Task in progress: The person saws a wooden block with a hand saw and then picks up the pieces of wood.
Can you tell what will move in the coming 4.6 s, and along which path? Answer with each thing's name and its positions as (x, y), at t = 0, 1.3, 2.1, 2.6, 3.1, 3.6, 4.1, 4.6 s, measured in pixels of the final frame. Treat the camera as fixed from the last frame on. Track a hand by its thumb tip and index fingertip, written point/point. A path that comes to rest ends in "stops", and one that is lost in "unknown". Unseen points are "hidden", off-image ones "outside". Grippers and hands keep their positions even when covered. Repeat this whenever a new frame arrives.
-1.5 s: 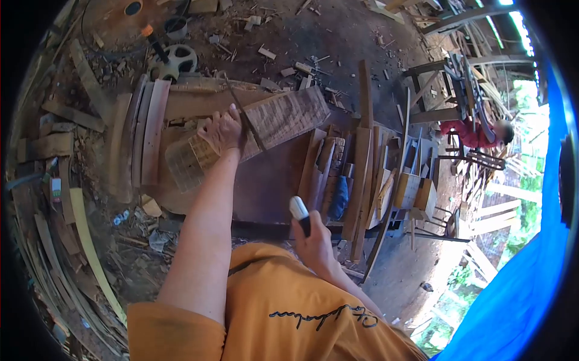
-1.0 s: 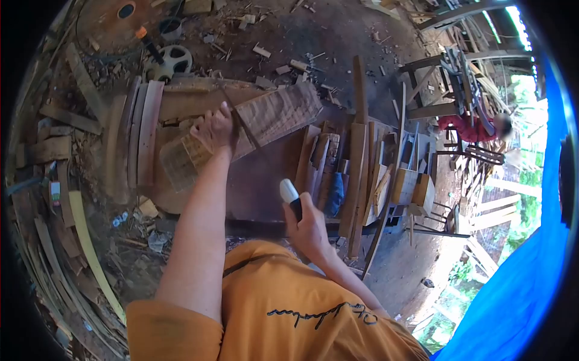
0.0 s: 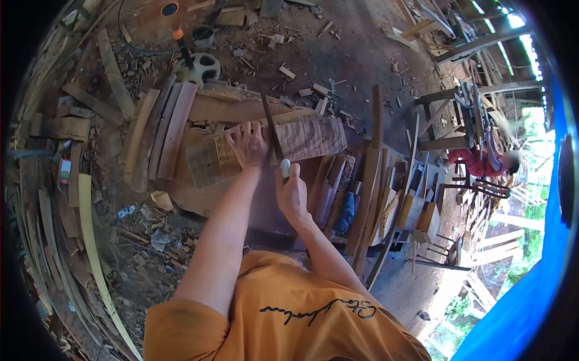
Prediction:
right hand: (277, 171)/(288, 171) (279, 178)/(290, 176) (281, 184)/(289, 184) (281, 181)/(290, 177) (280, 170)/(289, 168) (280, 169)/(289, 168) (278, 180)/(288, 183) (281, 170)/(290, 169)

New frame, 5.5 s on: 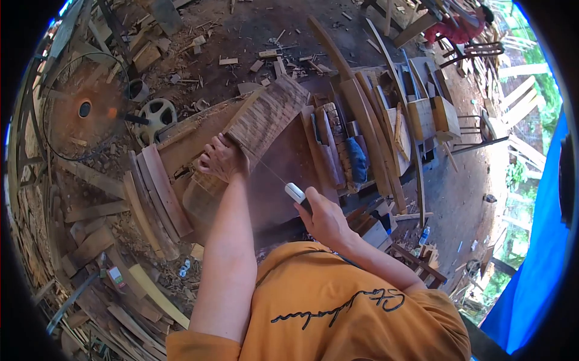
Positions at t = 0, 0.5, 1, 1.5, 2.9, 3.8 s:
hand saw with white and black handle: (277, 176) (275, 175) (270, 170) (274, 175) (262, 159) (266, 161)
right hand: (294, 204)/(304, 195) (299, 209)/(308, 199) (294, 206)/(304, 196) (295, 207)/(304, 201) (284, 189)/(294, 179) (285, 190)/(296, 183)

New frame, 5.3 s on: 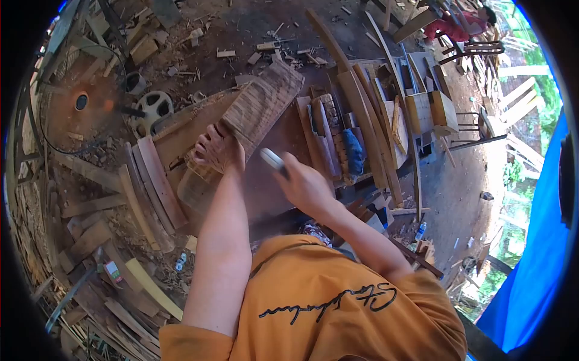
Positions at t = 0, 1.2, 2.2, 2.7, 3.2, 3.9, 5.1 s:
hand saw with white and black handle: (258, 148) (265, 150) (280, 162) (284, 163) (282, 162) (230, 121) (266, 151)
right hand: (276, 176)/(287, 170) (284, 179)/(292, 170) (301, 191)/(310, 185) (306, 195)/(315, 185) (302, 192)/(310, 180) (246, 141)/(253, 136) (287, 182)/(297, 174)

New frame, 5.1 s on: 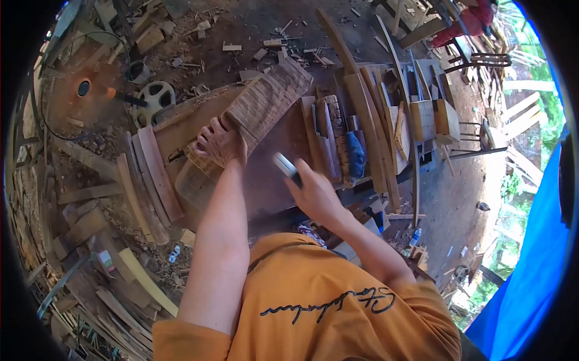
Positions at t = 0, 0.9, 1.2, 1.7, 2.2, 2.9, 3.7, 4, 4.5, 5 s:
hand saw with white and black handle: (269, 149) (233, 116) (239, 118) (238, 124) (225, 128) (248, 153) (223, 127) (260, 154) (259, 156) (269, 163)
left hand: (223, 117)/(219, 121) (226, 118)/(220, 125) (230, 119)/(225, 125) (227, 122)/(222, 125) (214, 126)/(210, 131) stops
right hand: (288, 182)/(298, 174) (247, 139)/(256, 131) (253, 148)/(260, 138) (251, 153)/(262, 151) (245, 155)/(253, 144) (281, 197)/(292, 191) (241, 150)/(250, 142) (288, 189)/(295, 176) (279, 185)/(288, 175) (291, 193)/(298, 182)

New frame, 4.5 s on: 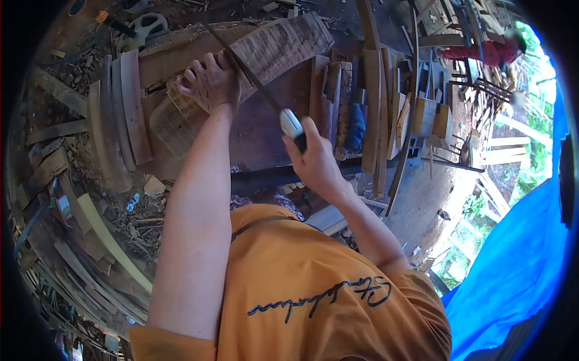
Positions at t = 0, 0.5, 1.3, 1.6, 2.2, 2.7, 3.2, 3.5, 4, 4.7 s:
hand saw with white and black handle: (270, 99) (279, 110) (260, 82) (242, 64) (240, 61) (239, 63) (237, 60) (250, 70) (250, 69) (223, 50)
right hand: (287, 138)/(299, 129) (297, 151)/(308, 141) (284, 124)/(296, 116) (261, 95)/(272, 88) (257, 91)/(268, 84) (256, 90)/(269, 86) (255, 87)/(266, 79) (274, 104)/(283, 97) (277, 106)/(286, 96) (241, 75)/(253, 67)

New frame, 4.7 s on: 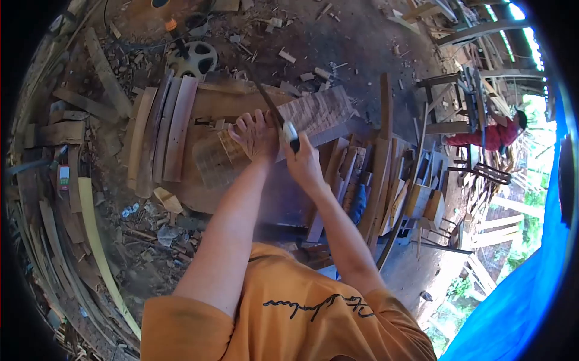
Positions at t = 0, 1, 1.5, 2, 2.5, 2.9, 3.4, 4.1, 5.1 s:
hand saw with white and black handle: (279, 118) (289, 142) (293, 146) (291, 136) (292, 139) (306, 151) (306, 170) (297, 146) (298, 137)
left hand: (269, 113)/(259, 118) (277, 125)/(267, 125) (277, 125)/(267, 122) (275, 117)/(265, 119) stops
right hand: (287, 143)/(297, 139) (288, 161)/(299, 164) (291, 164)/(301, 165) (289, 156)/(302, 155) (292, 156)/(303, 159) (311, 180)/(322, 180) (314, 214)/(326, 213) (299, 165)/(309, 163) (298, 160)/(306, 157)

